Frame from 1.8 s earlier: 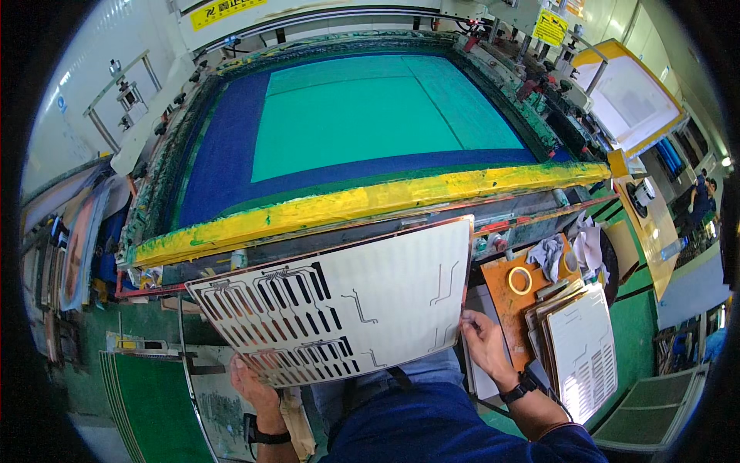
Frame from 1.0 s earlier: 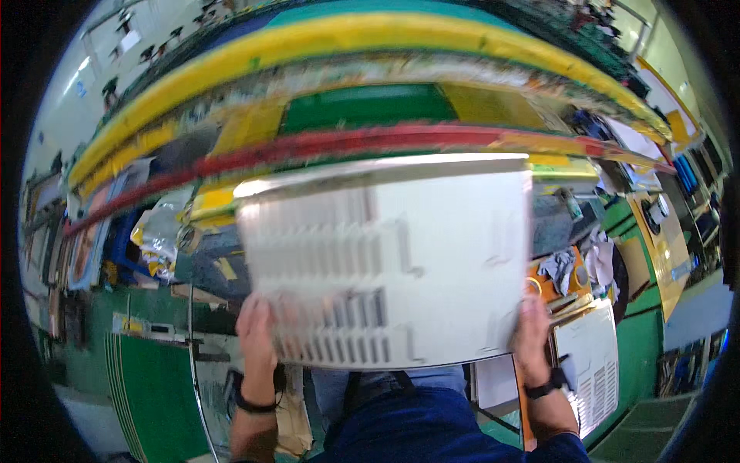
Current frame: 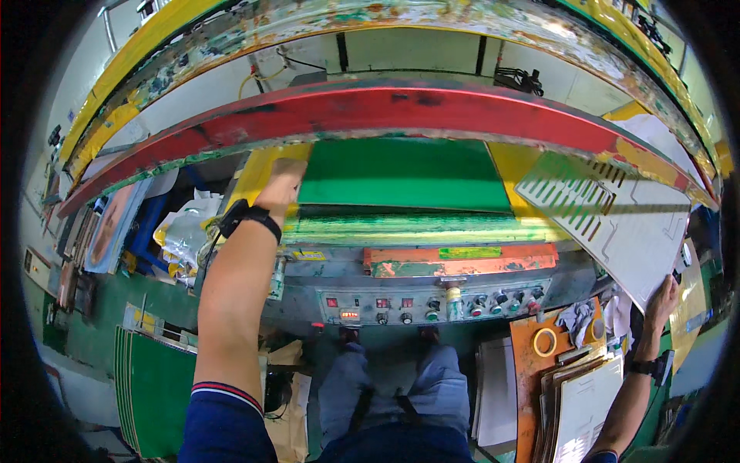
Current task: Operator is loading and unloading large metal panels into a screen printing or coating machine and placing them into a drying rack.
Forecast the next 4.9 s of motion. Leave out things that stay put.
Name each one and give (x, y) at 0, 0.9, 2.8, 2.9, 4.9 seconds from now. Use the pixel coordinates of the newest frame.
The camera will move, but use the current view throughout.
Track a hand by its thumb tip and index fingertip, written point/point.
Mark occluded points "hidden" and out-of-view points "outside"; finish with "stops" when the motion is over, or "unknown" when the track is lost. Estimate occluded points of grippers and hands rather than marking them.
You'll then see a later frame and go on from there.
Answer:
slotted white circuit panel with green-coatable faces: (615, 218) (399, 164) (413, 181) (410, 185) (276, 230)
glossy green coated panel: (401, 171) (177, 245) (179, 256) (178, 258) (122, 399)
left hand: (304, 165)/(307, 171) (120, 326)/(124, 320) (122, 329)/(126, 323) (122, 331)/(126, 325) outside/(168, 460)
right hand: (669, 278)/(663, 274) (505, 161)/(506, 154) (517, 172)/(521, 169) (514, 174)/(518, 171) (191, 323)/(187, 294)

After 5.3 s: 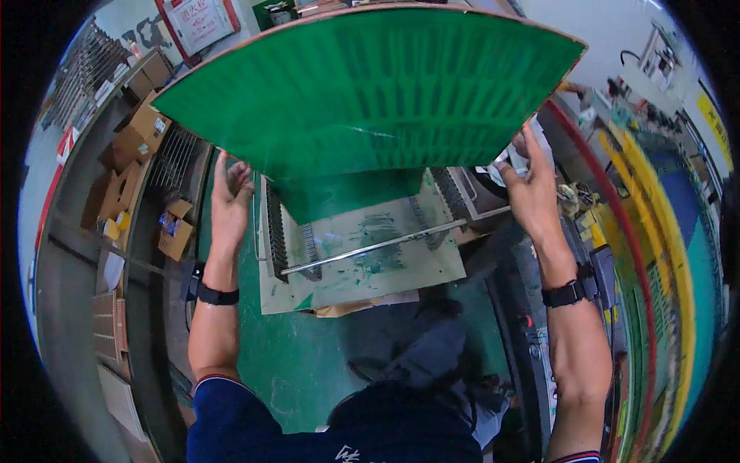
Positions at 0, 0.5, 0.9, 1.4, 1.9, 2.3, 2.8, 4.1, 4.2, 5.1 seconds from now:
glossy green coated panel: (370, 98) (344, 133) (340, 129) (338, 153) (340, 146) (343, 143) (342, 141) (340, 147) stops
left hand: (248, 186)/(228, 151) (259, 201)/(243, 174) (255, 208)/(239, 178) (242, 216)/(229, 186) (199, 139)/(224, 131) (212, 114)/(240, 110) (219, 118)/(242, 110) (294, 232)/(262, 221) (291, 234)/(263, 221) (298, 230)/(265, 221)
right hand: (506, 165)/(524, 121) (459, 161)/(454, 123) (451, 146)/(438, 103) (456, 160)/(459, 133) (469, 87)/(468, 91) (451, 81)/(450, 89) (440, 78)/(434, 87) (444, 229)/(450, 244) (440, 231)/(443, 243) (474, 171)/(476, 173)

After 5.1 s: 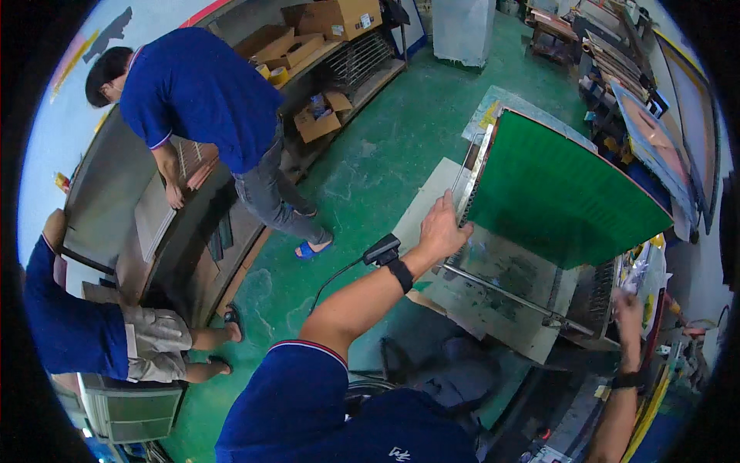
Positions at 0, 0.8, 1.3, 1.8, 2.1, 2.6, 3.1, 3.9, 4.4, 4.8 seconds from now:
glossy green coated panel: (557, 194) (565, 191) (560, 193) (558, 200) (560, 230) stops
left hand: (473, 227)/(449, 193) (494, 97)/(504, 108) (504, 103)/(506, 106) (542, 73)/(528, 54) (537, 129)/(516, 96) (543, 124)/(527, 92) (553, 151)/(538, 118) (588, 227)/(589, 199) (555, 327)/(531, 326) (553, 325)/(529, 324)
right hand: (622, 299)/(619, 300) (674, 220)/(658, 213) (670, 222)/(656, 214) (670, 219)/(664, 219) (618, 225)/(639, 201) (633, 272)/(649, 256) (631, 251)/(647, 234) (628, 287)/(649, 275) (578, 344)/(597, 332) (572, 354)/(589, 340)

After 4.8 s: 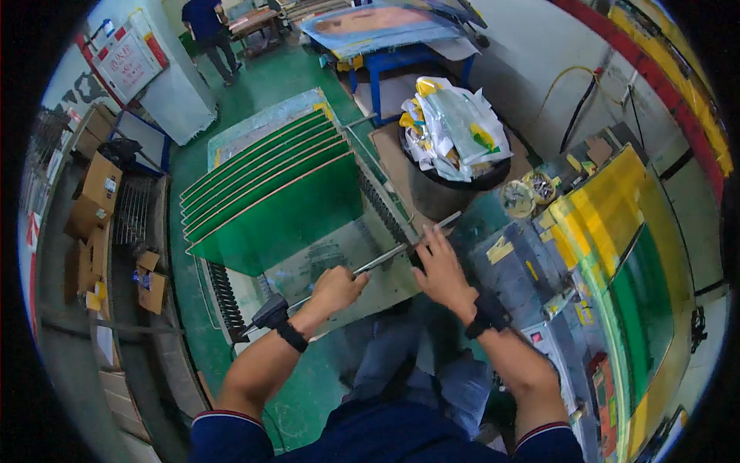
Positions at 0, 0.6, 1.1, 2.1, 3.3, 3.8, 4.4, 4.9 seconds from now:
slotted white circuit panel with green-coatable faces: (642, 307) (642, 307) (642, 307) (653, 304) (619, 366) (632, 324) (641, 304) (643, 306)
left hand: (368, 276)/(352, 295) (326, 274)/(320, 268) (580, 266)/(568, 258) (608, 222)/(609, 226) (545, 207)/(559, 200) (624, 253)/(629, 233) (614, 262)/(626, 238) (614, 268)/(628, 246)
right hand: (417, 270)/(419, 245) (450, 378)/(460, 351) (525, 445)/(537, 429) (673, 378)/(669, 363) outside/(633, 429) (646, 395)/(653, 390) (637, 390)/(645, 384) (635, 388)/(644, 381)

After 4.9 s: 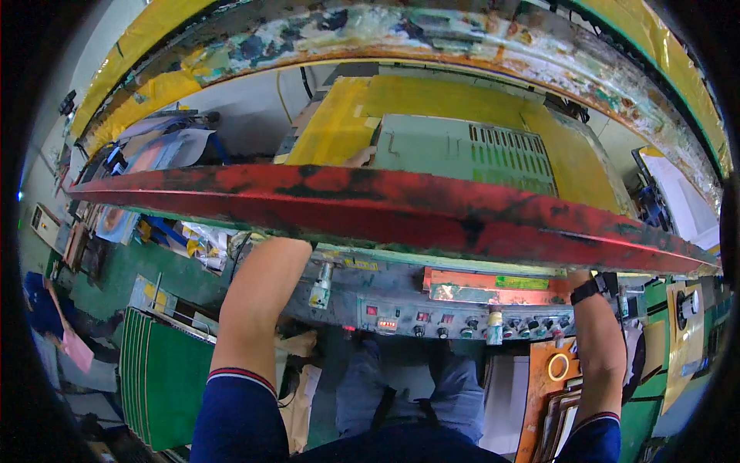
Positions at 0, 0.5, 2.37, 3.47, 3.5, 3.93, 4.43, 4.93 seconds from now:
left hand: (371, 186)/(374, 152) (352, 224)/(354, 205) (338, 201)/(330, 222) outside outside outside outside unknown
right hand: (545, 214)/(548, 199) (541, 213)/(542, 198) (525, 324)/(542, 293) unknown

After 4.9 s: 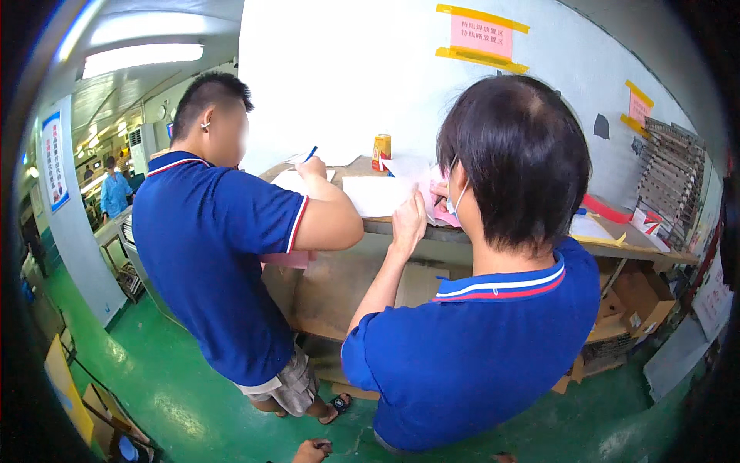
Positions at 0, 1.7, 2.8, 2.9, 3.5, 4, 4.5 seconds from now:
left hand: (325, 443)/(327, 447) (390, 275)/(382, 246) outside outside outside unknown
right hand: outside/(494, 455) outside unknown

